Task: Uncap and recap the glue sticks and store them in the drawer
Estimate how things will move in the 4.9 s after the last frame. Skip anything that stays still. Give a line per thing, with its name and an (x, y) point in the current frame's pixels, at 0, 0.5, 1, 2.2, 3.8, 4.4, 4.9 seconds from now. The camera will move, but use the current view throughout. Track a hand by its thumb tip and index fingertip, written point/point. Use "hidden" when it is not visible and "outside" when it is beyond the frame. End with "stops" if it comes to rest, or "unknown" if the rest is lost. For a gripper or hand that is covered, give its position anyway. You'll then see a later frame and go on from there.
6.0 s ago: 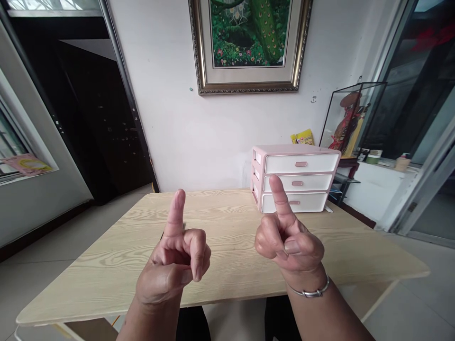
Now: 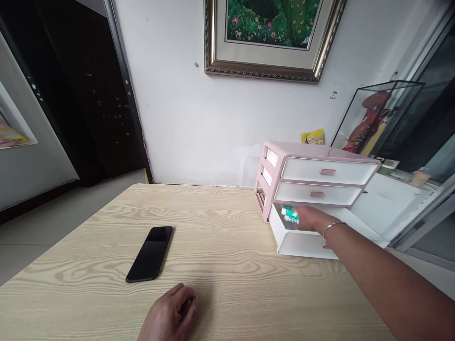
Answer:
green and white glue stick: hidden (256, 244) (207, 292) (228, 295) stops
left hand: (194, 298)/(194, 310) (194, 294)/(196, 274) (200, 304)/(205, 256) (228, 305)/(221, 256) (220, 301)/(226, 274) stops

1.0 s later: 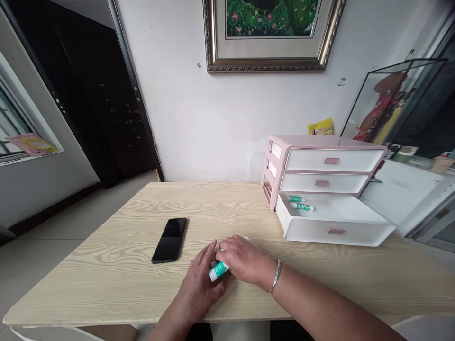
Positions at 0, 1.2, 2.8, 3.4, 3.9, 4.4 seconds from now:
green and white glue stick: (220, 270) (239, 273) stops
left hand: (215, 281)/(217, 241) (239, 282)/(231, 242) (232, 280)/(237, 257) stops
right hand: (225, 262)/(222, 263) (247, 246)/(243, 227) (291, 211)/(291, 206) (300, 226)/(293, 218) (303, 229)/(301, 224) (306, 237)/(301, 234)

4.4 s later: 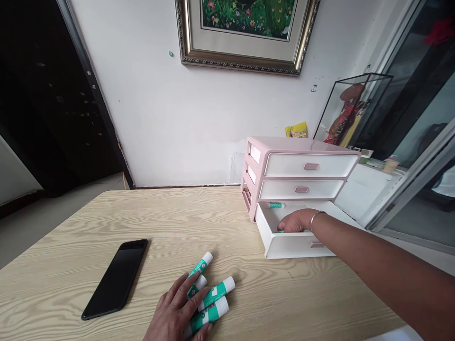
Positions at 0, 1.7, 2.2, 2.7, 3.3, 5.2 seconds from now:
green and white glue stick: hidden (275, 219) (280, 212) (277, 226) (234, 262) (229, 278)
green and white glue stick: hidden hidden (285, 205) (279, 219) (236, 254) (224, 268)
right hand: (287, 250)/(282, 245) (277, 229)/(278, 224) (288, 220)/(289, 216) (292, 223)/(283, 219) (248, 260)/(243, 251) (283, 242)/(280, 236)

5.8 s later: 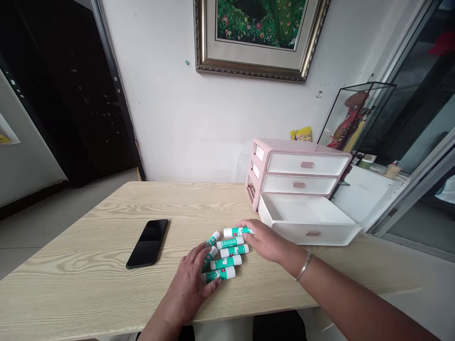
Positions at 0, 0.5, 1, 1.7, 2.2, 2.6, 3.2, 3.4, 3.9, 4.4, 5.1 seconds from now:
white plastic drawer with pink handle: (309, 224) (309, 224) (309, 224) (294, 207) stops
green and white glue stick: (220, 275) (220, 275) (220, 275) (220, 275) (220, 275) (220, 275) (222, 275) (224, 276) (229, 286) (237, 293) (240, 324)
green and white glue stick: (237, 231) (229, 238) stops
left hand: (216, 277)/(213, 250) (216, 277)/(213, 249) (215, 278)/(214, 251) (215, 278)/(214, 251) (217, 279)/(215, 249) (201, 261)/(202, 255) (214, 286)/(217, 269) (215, 286)/(216, 272) (224, 293)/(226, 286) (230, 304)/(234, 288) (248, 328)/(249, 326)
right hand: (243, 235)/(234, 229) (238, 236)/(227, 234) (288, 250)/(293, 238) (277, 221)/(281, 206) (271, 229)/(274, 213) (255, 257)/(251, 250) (237, 281)/(230, 270) (237, 284)/(229, 270) (237, 284)/(230, 273) (238, 276)/(236, 287) (244, 291)/(232, 295)

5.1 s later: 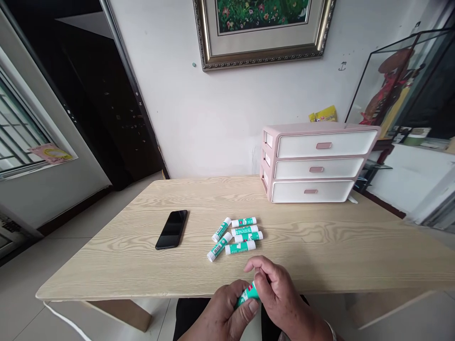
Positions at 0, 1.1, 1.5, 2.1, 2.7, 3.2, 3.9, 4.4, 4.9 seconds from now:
green and white glue stick: (248, 295) (197, 231) (196, 231) (183, 236) stops
green and white glue stick: (219, 247) (219, 247) (219, 247) (223, 243) (228, 259) (244, 312) (199, 248) (198, 233) (192, 237)
white glue stick cap: hidden hidden hidden hidden hidden hidden (294, 253) (291, 233) (282, 231)
left hand: (257, 300)/(261, 301) (197, 237)/(195, 228) (196, 237)/(193, 226) (220, 250)/(218, 244) (222, 272)/(225, 262) (256, 328)/(256, 303) (199, 250)/(198, 241) (197, 238)/(196, 228) (221, 237)/(221, 229)
right hand: (255, 270)/(244, 273) (277, 236)/(277, 231) (277, 237)/(275, 231) (282, 232)/(281, 227) (260, 257)/(251, 254) (249, 288)/(239, 290) (296, 243)/(294, 240) (290, 233)/(287, 226) (291, 237)/(287, 226)

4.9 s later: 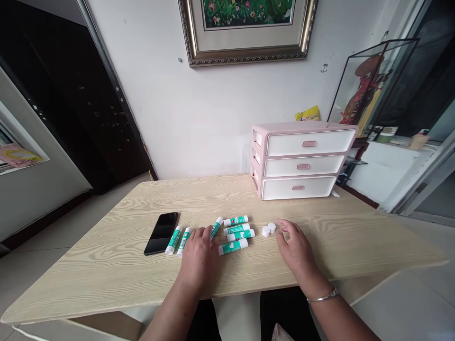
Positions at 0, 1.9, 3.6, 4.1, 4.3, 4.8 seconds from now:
green and white glue stick: (215, 229) (208, 296) (194, 237) (196, 248) stops
green and white glue stick: (235, 221) (235, 221) (221, 210) (214, 282) (224, 301) (236, 334)
white glue stick cap: hidden (305, 256) (279, 226) stops
white glue stick cap: hidden hidden (214, 207) (216, 269) (231, 288) (267, 280)
left hand: (213, 237)/(213, 229) (210, 286)/(209, 274) (203, 246)/(208, 241) (223, 283)/(226, 272) (232, 307)/(235, 290) outside/(250, 329)
right hand: (281, 232)/(277, 222) (303, 239)/(294, 234) (224, 217)/(222, 213) (228, 285)/(222, 271) (235, 289)/(229, 277) (237, 305)/(227, 307)

